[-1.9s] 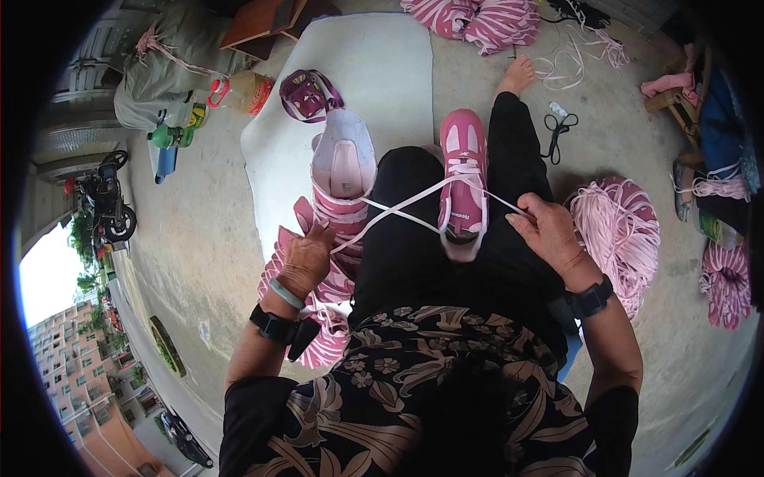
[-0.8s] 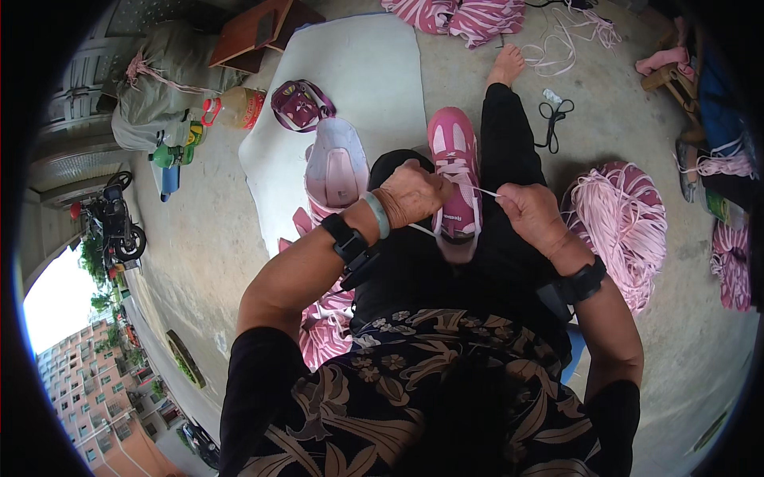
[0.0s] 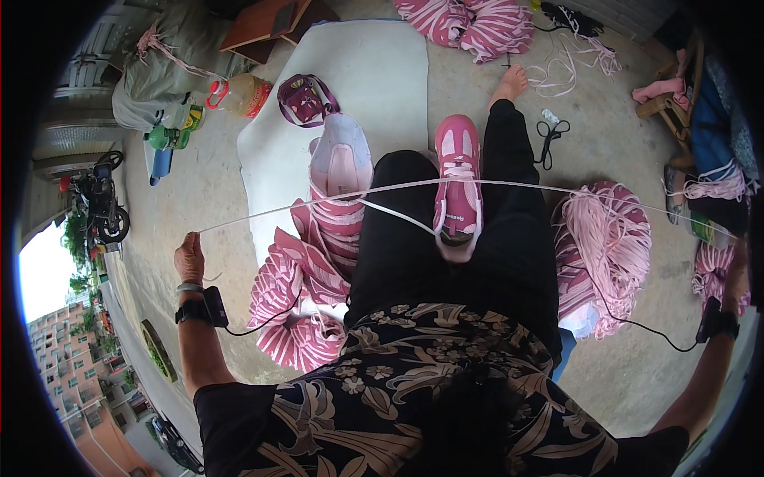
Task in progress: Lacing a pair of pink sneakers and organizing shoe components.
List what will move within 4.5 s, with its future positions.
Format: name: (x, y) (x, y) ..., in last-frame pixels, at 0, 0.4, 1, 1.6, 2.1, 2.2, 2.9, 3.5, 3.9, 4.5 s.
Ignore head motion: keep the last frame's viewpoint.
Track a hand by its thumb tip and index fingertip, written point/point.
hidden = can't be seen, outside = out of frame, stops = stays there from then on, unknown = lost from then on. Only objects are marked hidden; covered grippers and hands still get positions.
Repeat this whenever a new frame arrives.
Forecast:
left hand: (197, 234)/(196, 236) (166, 236)/(172, 246) (442, 184)/(442, 193) (420, 170)/(420, 177) (421, 173)/(423, 184) (424, 176)/(425, 186) (433, 173)/(427, 170) (432, 172)/(427, 167) (442, 171)/(428, 166) (443, 200)/(440, 179)
right hand: (701, 197)/(702, 194) (672, 181)/(670, 187) (483, 171)/(480, 171) (484, 175)/(482, 178) (482, 177)/(483, 182) (481, 179)/(483, 183) (479, 177)/(486, 182) (472, 192)/(483, 188) (473, 189)/(489, 186) (455, 188)/(453, 179)

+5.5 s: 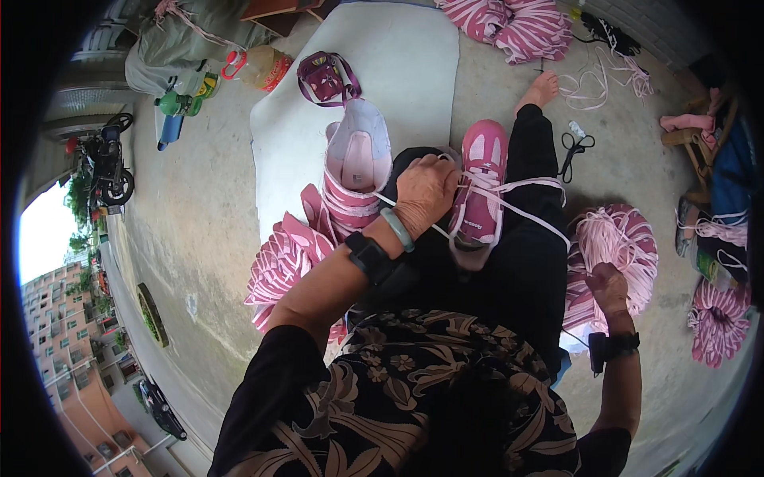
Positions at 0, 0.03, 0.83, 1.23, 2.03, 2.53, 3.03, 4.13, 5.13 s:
light pink shoelace: (482, 185) (481, 184) (482, 182) (483, 184) (483, 185) (486, 185) (504, 184) (481, 184) (482, 188)
left hand: (456, 179)/(451, 172) (451, 167)/(446, 160) (413, 135)/(418, 135) (451, 170)/(454, 174) (466, 198)/(462, 182) (465, 196)/(461, 182) (490, 195)/(494, 188) (302, 209)/(301, 209) (453, 211)/(454, 204)
right hand: (595, 278)/(600, 275) (589, 274)/(594, 269) (513, 217)/(513, 199) (514, 219)/(511, 213) (630, 275)/(628, 270) (525, 225)/(533, 201) (498, 214)/(507, 196) (496, 206)/(525, 185) (520, 190)/(520, 184)

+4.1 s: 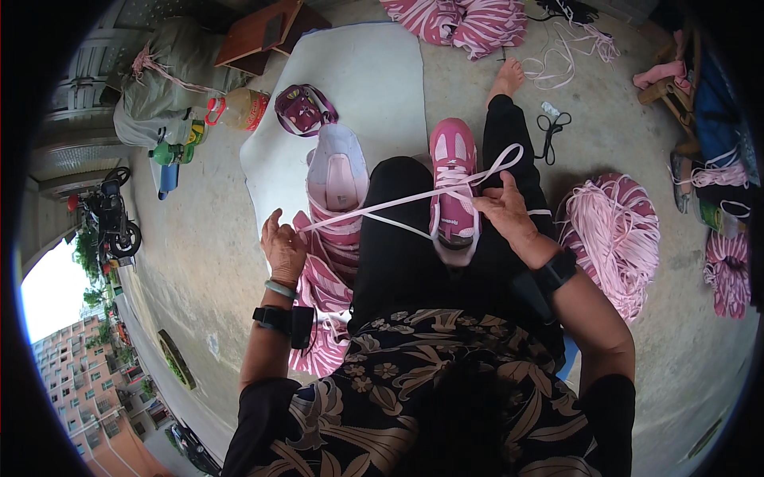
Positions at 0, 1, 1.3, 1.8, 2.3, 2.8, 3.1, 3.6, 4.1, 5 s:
light pink shoelace: (455, 182) (456, 186) (451, 187) (452, 188) (450, 190) (441, 196) (448, 187) (449, 189) (444, 192) (453, 181)
left hand: (294, 235)/(293, 236) (430, 213)/(430, 206) (377, 242)/(372, 248) (373, 220)/(370, 229) (292, 247)/(290, 236) (197, 250)/(195, 256) (210, 264)/(207, 269) (209, 256)/(204, 262) (205, 180)/(198, 201) (435, 188)/(433, 199)
right hand: (473, 200)/(500, 174) (494, 180)/(493, 174) (484, 183)/(484, 179) (506, 203)/(514, 208) (645, 224)/(643, 220) (724, 217)/(726, 214) (682, 274)/(687, 276) (710, 301)/(714, 298) (737, 226)/(736, 215) (476, 189)/(476, 194)

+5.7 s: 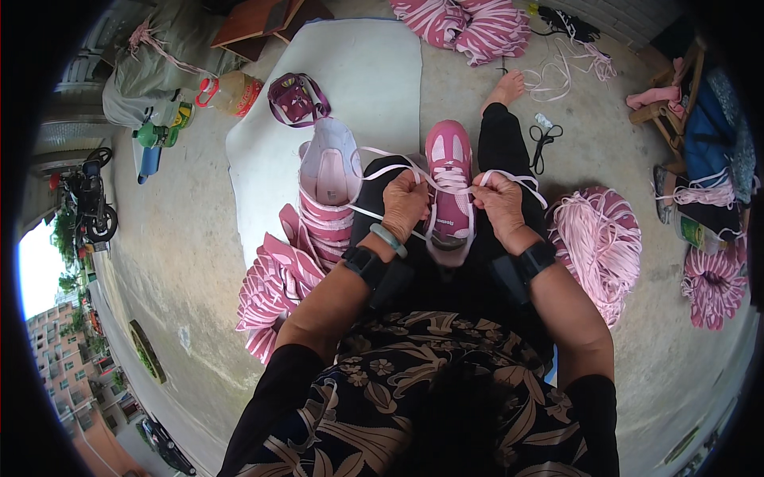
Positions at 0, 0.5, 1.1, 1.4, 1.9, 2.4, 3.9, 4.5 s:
left hand: (427, 185)/(430, 187) (424, 185)/(423, 182) (431, 186)/(429, 181) (441, 186)/(434, 176) (450, 210)/(433, 185) (436, 200)/(428, 193) (490, 214)/(488, 213) (449, 210)/(448, 205)
right hand: (473, 188)/(474, 184) (472, 189)/(480, 192) (485, 192)/(483, 195) (479, 198)/(490, 199) (474, 203)/(487, 190) (482, 196)/(487, 183) (508, 221)/(508, 212) (471, 221)/(482, 202)

